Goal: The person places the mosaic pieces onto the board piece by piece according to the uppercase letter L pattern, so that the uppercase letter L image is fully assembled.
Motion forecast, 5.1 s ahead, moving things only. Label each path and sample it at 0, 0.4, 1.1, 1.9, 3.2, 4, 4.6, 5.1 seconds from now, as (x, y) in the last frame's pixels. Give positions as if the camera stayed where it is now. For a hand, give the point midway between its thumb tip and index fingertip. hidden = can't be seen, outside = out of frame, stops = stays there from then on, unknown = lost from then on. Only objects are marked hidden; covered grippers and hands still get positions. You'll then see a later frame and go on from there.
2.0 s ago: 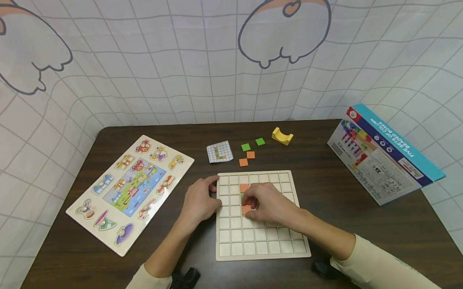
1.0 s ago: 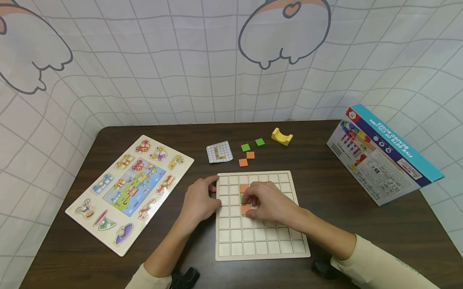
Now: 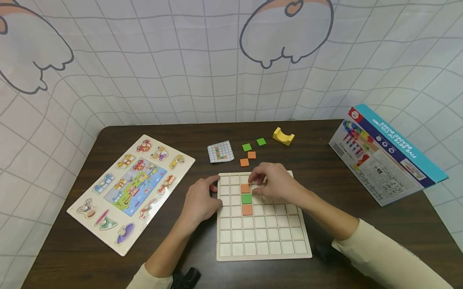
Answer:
green square mosaic tile: (261, 141) (261, 141) (261, 141) (261, 142) (261, 144) (264, 145) (265, 149) (266, 152)
right hand: (251, 186) (257, 168) (261, 146) (259, 142) (257, 144) (259, 146) (260, 149) (261, 153)

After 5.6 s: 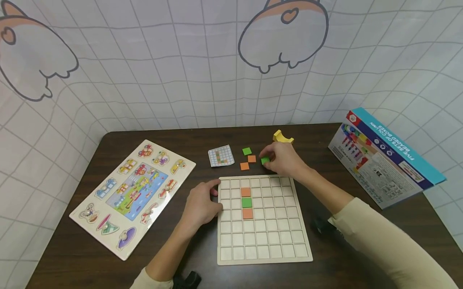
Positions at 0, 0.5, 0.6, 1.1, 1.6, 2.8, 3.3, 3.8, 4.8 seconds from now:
green square mosaic tile: (265, 161) (264, 167) (264, 169) (263, 176) (261, 185) (255, 208) (252, 216) (251, 222) (249, 225)
right hand: (261, 161) (260, 168) (260, 170) (259, 178) (258, 186) (251, 208) (248, 217) (247, 221) (246, 224)

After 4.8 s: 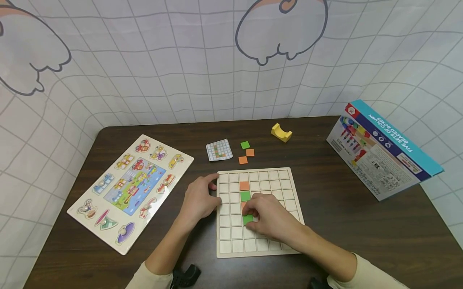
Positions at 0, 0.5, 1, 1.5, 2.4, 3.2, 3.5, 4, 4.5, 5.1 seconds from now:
right hand: (245, 218) (244, 218) (243, 219) (244, 216) (250, 195) (250, 162) (248, 156) (247, 153) stops

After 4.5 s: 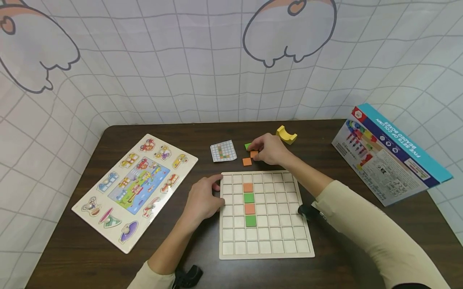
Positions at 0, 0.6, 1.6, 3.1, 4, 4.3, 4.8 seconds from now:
orange square mosaic tile: (254, 154) (253, 154) (254, 154) (260, 159) (260, 164) (260, 166) (260, 171)
right hand: (250, 154) (249, 155) (251, 155) (255, 159) (256, 165) (255, 167) (255, 172)

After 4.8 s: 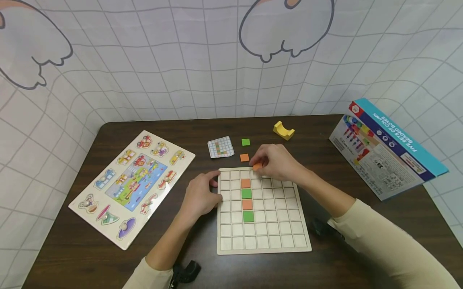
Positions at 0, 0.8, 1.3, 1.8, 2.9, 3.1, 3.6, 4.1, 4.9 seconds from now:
orange square mosaic tile: (258, 167) (257, 175) (256, 182) (255, 189) (252, 209) (252, 212) (250, 219) (250, 225) (249, 228)
right hand: (252, 168) (253, 176) (252, 183) (250, 191) (247, 209) (246, 212) (245, 220) (244, 225) (245, 228)

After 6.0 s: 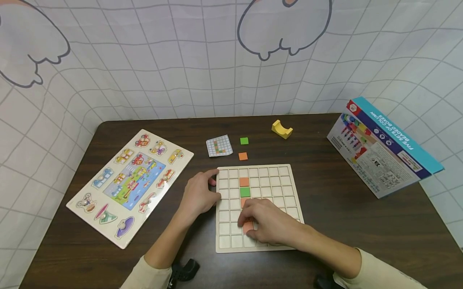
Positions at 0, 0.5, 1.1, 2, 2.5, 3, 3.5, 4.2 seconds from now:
right hand: (243, 227) (244, 213) (244, 182) (246, 146) (243, 141) (240, 142) stops

